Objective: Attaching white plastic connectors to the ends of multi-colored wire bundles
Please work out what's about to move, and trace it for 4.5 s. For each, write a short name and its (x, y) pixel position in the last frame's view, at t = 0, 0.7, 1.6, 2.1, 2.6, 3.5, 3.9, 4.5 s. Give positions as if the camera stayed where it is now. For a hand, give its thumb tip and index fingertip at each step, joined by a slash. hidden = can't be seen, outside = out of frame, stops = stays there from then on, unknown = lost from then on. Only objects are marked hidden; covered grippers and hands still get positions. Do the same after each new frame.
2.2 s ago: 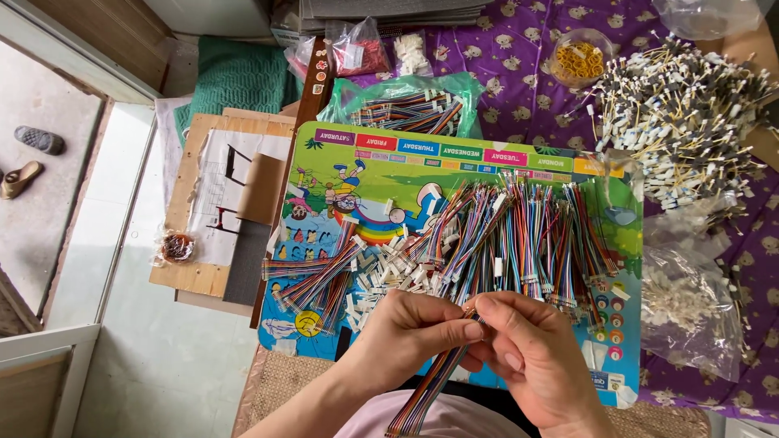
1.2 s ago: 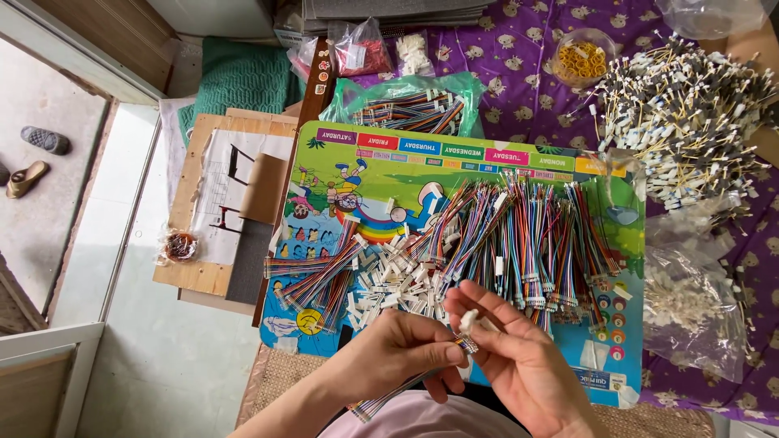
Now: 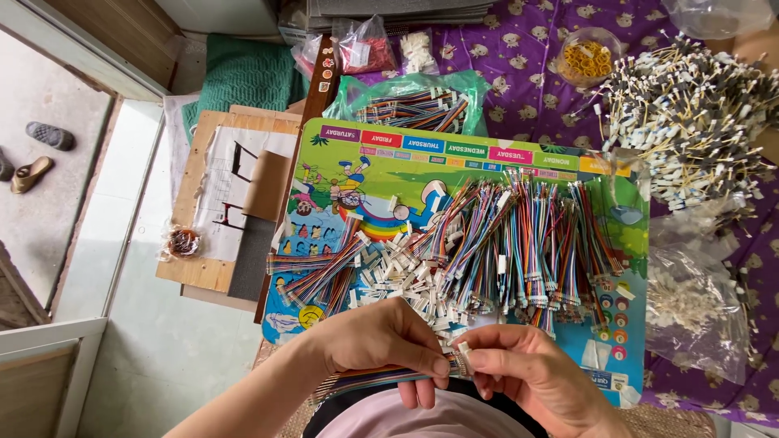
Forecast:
multi-colored wire bundle: (383, 375) (377, 372) (380, 373) (379, 372) (383, 375) (423, 349) (418, 341) (418, 342)
white plastic connector: (465, 356) (458, 361) (460, 370) (459, 372) (452, 354) (447, 347) (449, 340) (441, 340)
left hand: (447, 373)/(444, 387) (443, 373)/(436, 388) (444, 381)/(438, 396) (444, 381)/(431, 392) (448, 365)/(430, 384) (428, 347)/(418, 376) (431, 347)/(412, 357) (429, 350)/(411, 374)
right hand: (471, 360)/(456, 350) (462, 365)/(454, 356) (460, 374)/(455, 365) (463, 375)/(459, 365) (456, 356)/(454, 351) (447, 354)/(446, 345) (450, 346)/(448, 340) (443, 347)/(439, 339)

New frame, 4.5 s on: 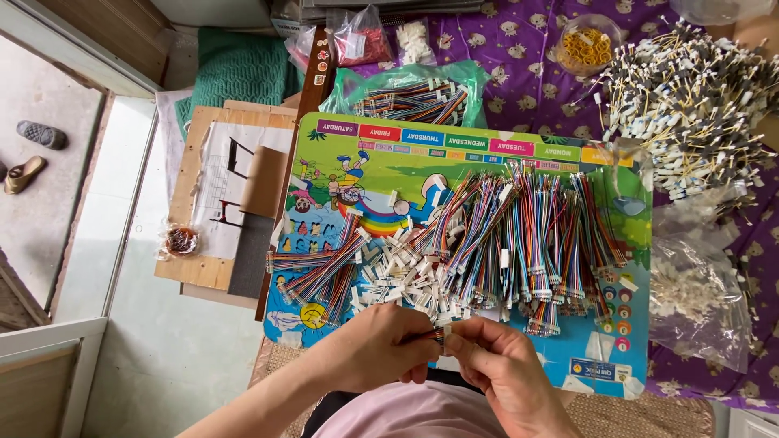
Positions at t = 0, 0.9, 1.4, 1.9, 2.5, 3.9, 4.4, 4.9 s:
multi-colored wire bundle: (424, 339) (336, 270) (336, 270) hidden hidden hidden hidden hidden
multi-colored wire bundle: hidden (534, 249) (473, 273) (445, 304) (438, 364) (431, 359) (437, 355) (427, 360)
white plastic connector: (447, 337) (353, 216) (353, 216) hidden hidden hidden hidden hidden
left hand: (435, 347)/(417, 372) (470, 302)/(481, 291) (491, 318)/(502, 314) (438, 234)/(454, 239) (486, 324)/(484, 336) (477, 318)/(481, 331) (481, 319)/(486, 332) (474, 320)/(478, 331)
right hand: (448, 343)/(444, 335) (565, 300)/(569, 323) (477, 346)/(474, 370) (473, 367)/(492, 401) (493, 297)/(484, 308) unknown

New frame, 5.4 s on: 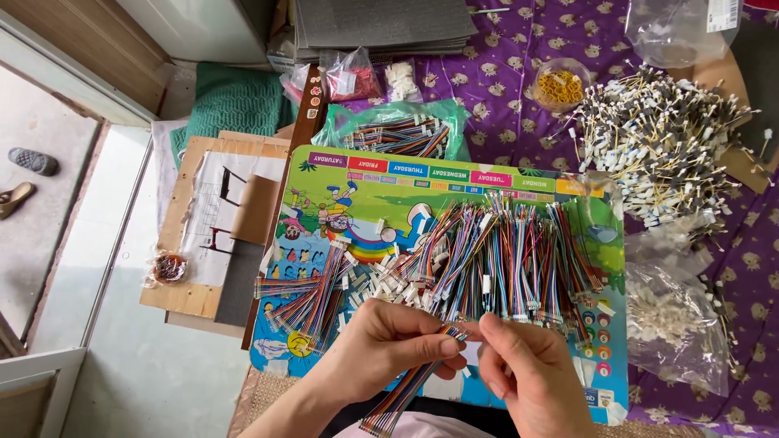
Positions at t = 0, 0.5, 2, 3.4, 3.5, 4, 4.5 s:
multi-colored wire bundle: (411, 382) (403, 385) (411, 377) (377, 402) (379, 403) (385, 397) (395, 402)
left hand: (455, 346)/(458, 358) (453, 346)/(451, 362) (443, 371)/(446, 389) (441, 394)/(436, 412) (440, 398)/(436, 414) (442, 397)/(432, 411) (445, 388)/(432, 411)
right hand: (484, 318)/(482, 367) (481, 320)/(480, 371) (455, 367)/(449, 352) (468, 388)/(454, 376) (466, 388)/(452, 377) (463, 388)/(451, 381) (454, 378)/(451, 375)

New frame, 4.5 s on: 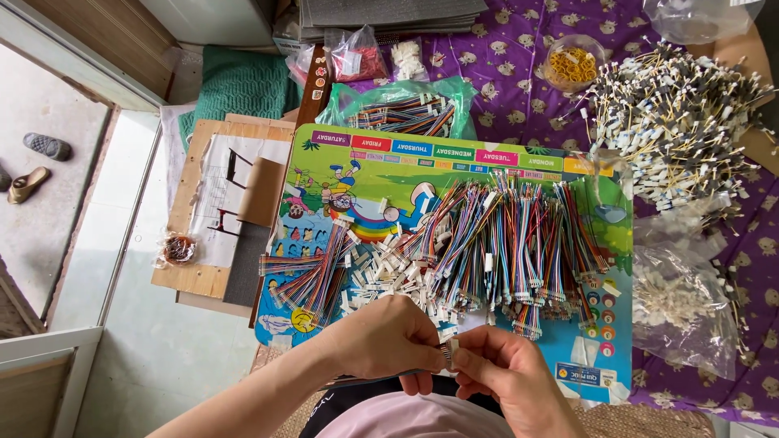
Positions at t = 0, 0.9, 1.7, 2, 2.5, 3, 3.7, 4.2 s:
multi-colored wire bundle: (392, 372) (427, 347) (318, 265) (321, 284) (321, 284) hidden hidden hidden
multi-colored wire bundle: hidden hidden (529, 252) (498, 275) (455, 294) (429, 378) (426, 381) (416, 386)
white plastic connector: (454, 353) (449, 347) (372, 276) (345, 251) (345, 251) hidden hidden hidden
left hand: (443, 362)/(429, 383) (437, 352)/(416, 365) (382, 273)/(388, 262) (480, 335)/(489, 343) (464, 326)/(471, 336) (480, 332)/(473, 350) (469, 349)/(471, 355) (471, 348)/(458, 363)
right hand: (453, 355)/(451, 352) (445, 351)/(446, 344) (530, 301)/(528, 302) (480, 345)/(467, 351) (456, 372)/(462, 396) (491, 321)/(477, 337) (481, 312)/(494, 346) (486, 318)/(491, 363)

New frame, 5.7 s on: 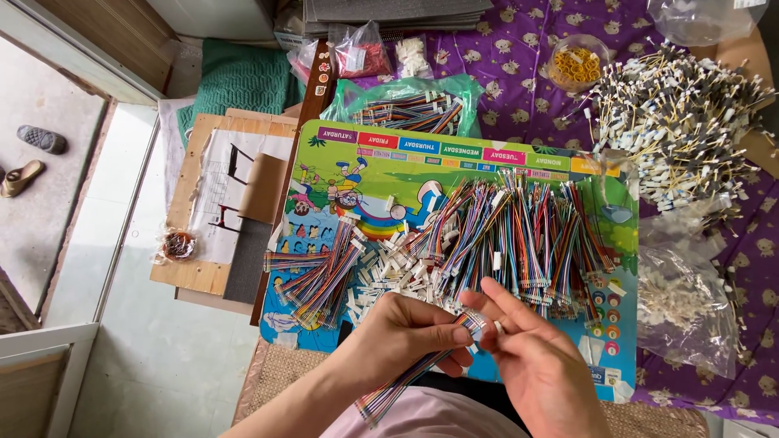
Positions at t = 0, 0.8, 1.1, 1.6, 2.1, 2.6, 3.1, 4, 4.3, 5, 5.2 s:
multi-colored wire bundle: (416, 370) (407, 381) (394, 371) (393, 369) (388, 362) (384, 363) (388, 366) (433, 338) (426, 336) (313, 260) (313, 267)
white plastic connector: (497, 328) (466, 351) (475, 356) (473, 358) (469, 358) (469, 365) (462, 356) (463, 340) (453, 337) (318, 224) (322, 222)
handful of white plastic connectors: hidden hidden hidden hidden hidden hidden hidden hidden (419, 305) (399, 303) (402, 301)
left hand: (468, 337)/(470, 350) (468, 383)/(472, 388) (457, 373)/(458, 381) (456, 374)/(454, 381) (452, 368)/(445, 377) (449, 374)/(442, 381) (447, 366)/(436, 379) (450, 349)/(430, 366) (444, 343)/(420, 360) (348, 288)/(344, 272) (373, 333)/(355, 289)
right hand: (503, 333)/(483, 283) (475, 357)/(460, 337) (486, 357)/(470, 347) (482, 360)/(467, 351) (472, 364)/(463, 354) (473, 367)/(464, 357) (459, 358)/(454, 357) (466, 345)/(459, 336) (455, 343)/(453, 329) (376, 340)/(385, 300) (383, 329)/(389, 289)

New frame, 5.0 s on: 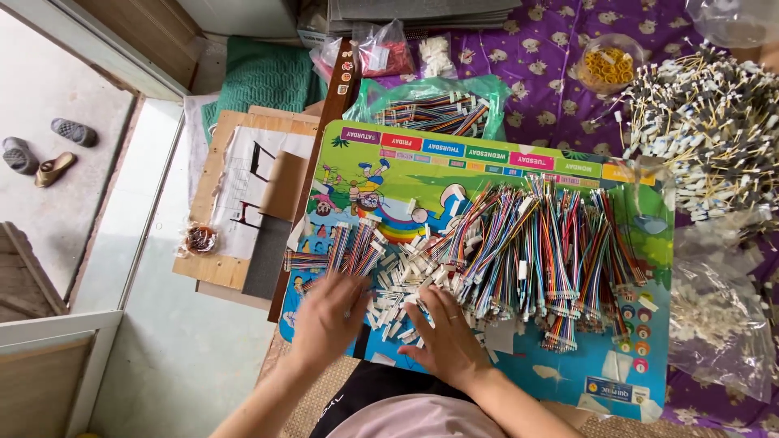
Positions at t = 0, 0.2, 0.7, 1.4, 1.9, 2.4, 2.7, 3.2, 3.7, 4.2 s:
multi-colored wire bundle: hidden hidden hidden hidden hidden (582, 259) (589, 265) (525, 281) (475, 293) (459, 318)
handful of white plastic connectors: (422, 309) (425, 306) (431, 301) (441, 304) (473, 308) (644, 330) (627, 318) (585, 383) (551, 389) (538, 405)
left hand: (371, 291)/(367, 275) (393, 337)/(377, 292) (404, 374)/(378, 297) (440, 330)/(422, 305) (463, 333)/(453, 312) (448, 322)/(445, 321) (463, 330)/(461, 331) (528, 348)/(544, 349) (492, 319)/(504, 299) (462, 257)/(476, 252)
right hand: (396, 344)/(407, 304) (403, 333)/(411, 293) (408, 312)/(415, 298) (437, 257)/(422, 264) (465, 288)/(447, 278) (610, 300)/(609, 311) (587, 298)/(586, 309) (527, 354)/(510, 350) (487, 362)/(481, 377) (478, 389)/(456, 388)

